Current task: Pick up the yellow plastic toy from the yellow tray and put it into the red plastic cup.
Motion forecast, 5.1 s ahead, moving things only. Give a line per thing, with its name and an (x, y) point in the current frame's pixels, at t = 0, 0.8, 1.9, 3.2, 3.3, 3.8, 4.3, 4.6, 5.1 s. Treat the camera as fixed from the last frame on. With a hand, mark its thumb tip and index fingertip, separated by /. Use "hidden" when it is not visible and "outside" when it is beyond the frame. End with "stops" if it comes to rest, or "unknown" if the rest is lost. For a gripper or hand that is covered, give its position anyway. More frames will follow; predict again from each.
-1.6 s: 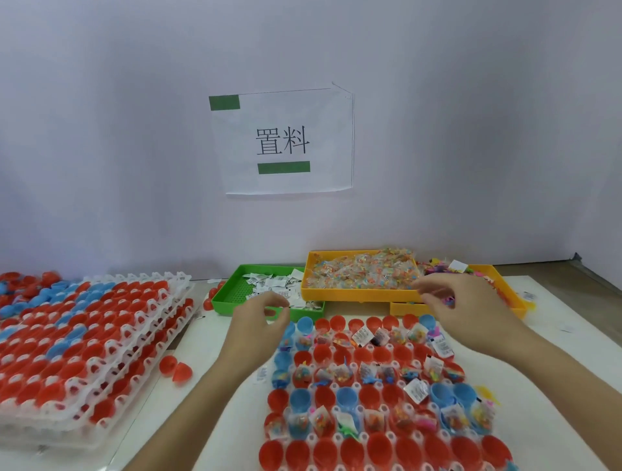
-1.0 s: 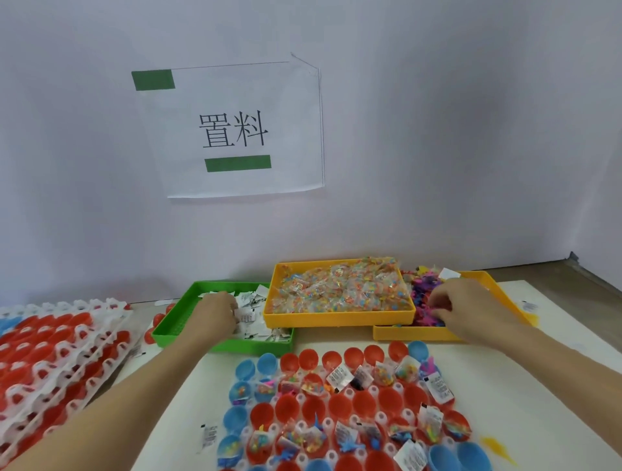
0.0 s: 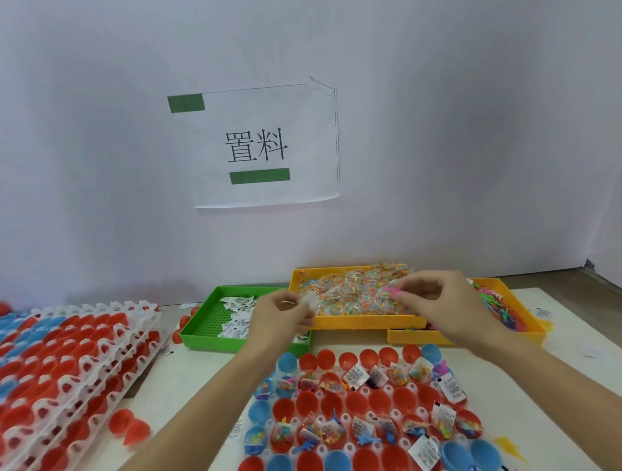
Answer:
pink plastic toy: (391, 290) (354, 287) (338, 305) (315, 313) (317, 312) (323, 311) (321, 309) (318, 311) (315, 317)
small white printed packet: (310, 301) (358, 303) (347, 320) (322, 323) (323, 322) (331, 322) (328, 320) (324, 322) (321, 332)
clear bag of colorful beads: hidden hidden hidden hidden hidden hidden (356, 283) (341, 303) (332, 323)
left hand: (305, 305)/(306, 307) (354, 289)/(364, 299) (347, 308)/(349, 304) (322, 312)/(322, 309) (324, 313)/(323, 308) (330, 311)/(328, 306) (326, 310)/(327, 305) (325, 312)/(328, 311) (321, 321)/(321, 317)
right hand: (392, 294)/(391, 292) (356, 293)/(353, 291) (346, 305)/(338, 300) (389, 292)/(388, 307) (395, 284)/(389, 297) (383, 271)/(378, 275) (365, 275)/(362, 279) (347, 297)/(345, 297) (337, 313)/(335, 314)

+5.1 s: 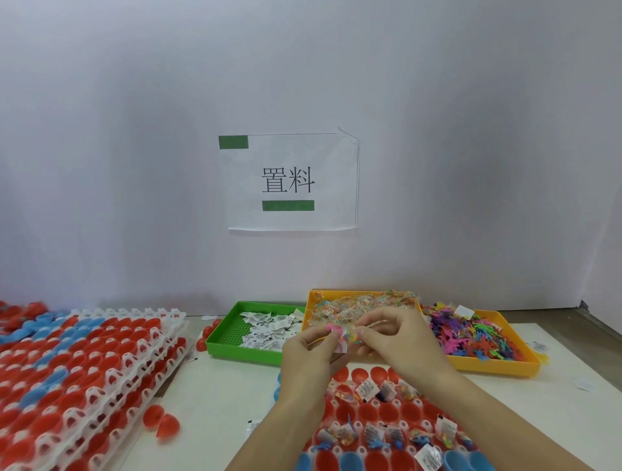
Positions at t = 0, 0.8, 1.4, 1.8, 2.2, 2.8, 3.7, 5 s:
pink plastic toy: (336, 330) (315, 347) (295, 392) (299, 431) (311, 441) outside outside outside
small white printed packet: (341, 344) (317, 371) (295, 396) (299, 442) (312, 449) hidden hidden outside
clear bag of colorful beads: (352, 336) hidden hidden (300, 450) (313, 456) outside outside outside
left hand: (342, 334)/(342, 331) (328, 351)/(328, 345) (295, 395)/(294, 379) (306, 448)/(304, 432) (316, 458)/(317, 447) outside outside outside
right hand: (357, 328)/(355, 328) (328, 342)/(328, 350) (293, 395)/(295, 398) (304, 440)/(306, 445) (316, 450)/(313, 442) outside outside outside

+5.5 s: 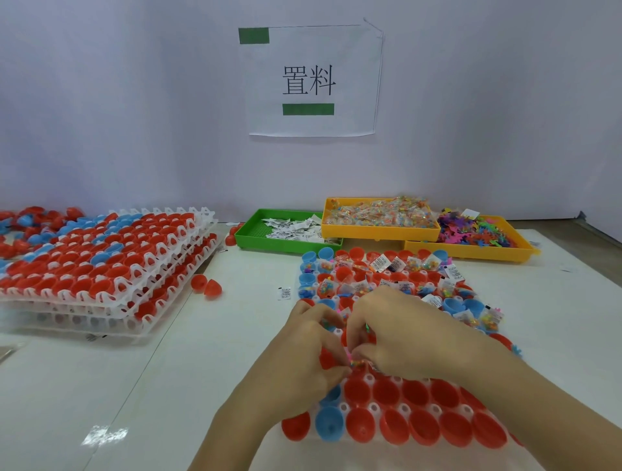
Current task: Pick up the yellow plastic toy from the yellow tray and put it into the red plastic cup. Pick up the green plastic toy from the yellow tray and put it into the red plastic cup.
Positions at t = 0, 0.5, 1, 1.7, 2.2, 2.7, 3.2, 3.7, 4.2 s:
orange-red plastic toy: hidden hidden hidden hidden hidden hidden hidden (465, 204) (333, 278)
left hand: (358, 364)/(357, 359) (365, 363)/(361, 364) (344, 339)/(347, 333) (365, 349)/(355, 337) (353, 257)/(355, 265) (443, 223)/(438, 221) (494, 233)/(493, 222) (475, 207)/(468, 207) (334, 262)/(344, 258)
right hand: (354, 345)/(345, 351) (348, 347)/(340, 342) (350, 345)/(345, 349) (388, 296)/(378, 301) (511, 246)/(499, 240) (496, 257)/(482, 261) (492, 259)/(479, 263) stops

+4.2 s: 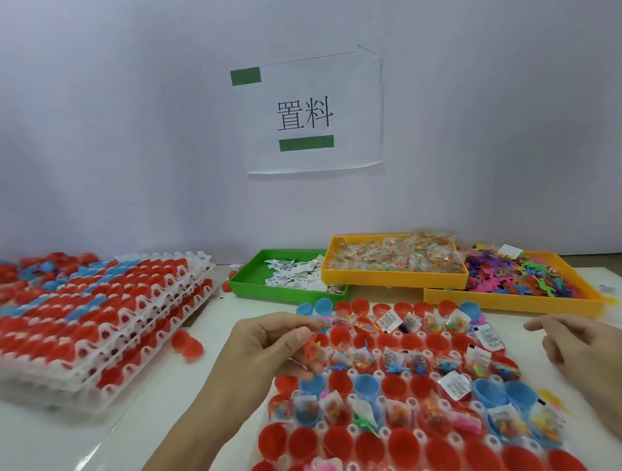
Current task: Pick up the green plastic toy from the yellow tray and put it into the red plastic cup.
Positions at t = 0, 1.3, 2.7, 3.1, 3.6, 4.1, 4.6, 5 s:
orange-red plastic toy: (311, 352) outside outside stops
clear bag of colorful beads: hidden hidden hidden hidden hidden (365, 253) (299, 368) (267, 432)
left hand: (309, 332)/(325, 326) outside/(301, 463) (297, 445)/(304, 423) (363, 253)/(365, 257) (377, 262)/(361, 255) (378, 246)/(371, 246) (304, 375)/(309, 351) (275, 420)/(287, 394)

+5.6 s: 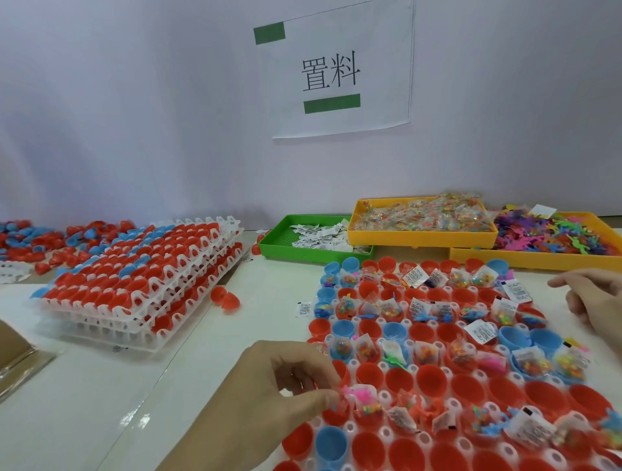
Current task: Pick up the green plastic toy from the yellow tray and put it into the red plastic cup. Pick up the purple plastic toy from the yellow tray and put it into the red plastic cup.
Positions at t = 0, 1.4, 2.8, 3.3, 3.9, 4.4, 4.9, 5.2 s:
orange-red plastic toy: (336, 412) (336, 412) (336, 412) (336, 412) (328, 398) (334, 401) (334, 401) hidden
left hand: (344, 398)/(345, 388) (356, 407)/(350, 406) unknown

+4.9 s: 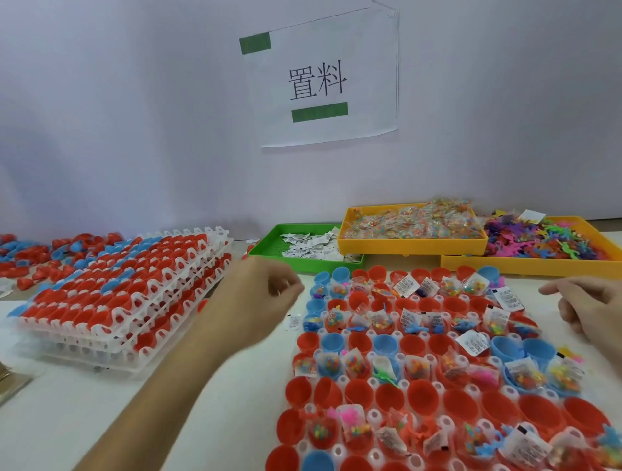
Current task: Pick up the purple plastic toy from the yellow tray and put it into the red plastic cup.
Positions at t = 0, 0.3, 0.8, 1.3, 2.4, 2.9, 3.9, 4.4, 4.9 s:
left hand: (304, 285)/(308, 293) (309, 231)/(317, 229) (310, 234)/(316, 243) (311, 225)/(313, 226) (310, 419)/(319, 420) (321, 430)/(322, 435) (338, 428)/(324, 422) (339, 428)/(322, 421) (335, 437)/(319, 431)
right hand: (571, 284)/(544, 292) (561, 285)/(539, 291) (555, 284)/(538, 297) (561, 282)/(540, 283) (563, 283)/(542, 297) stops

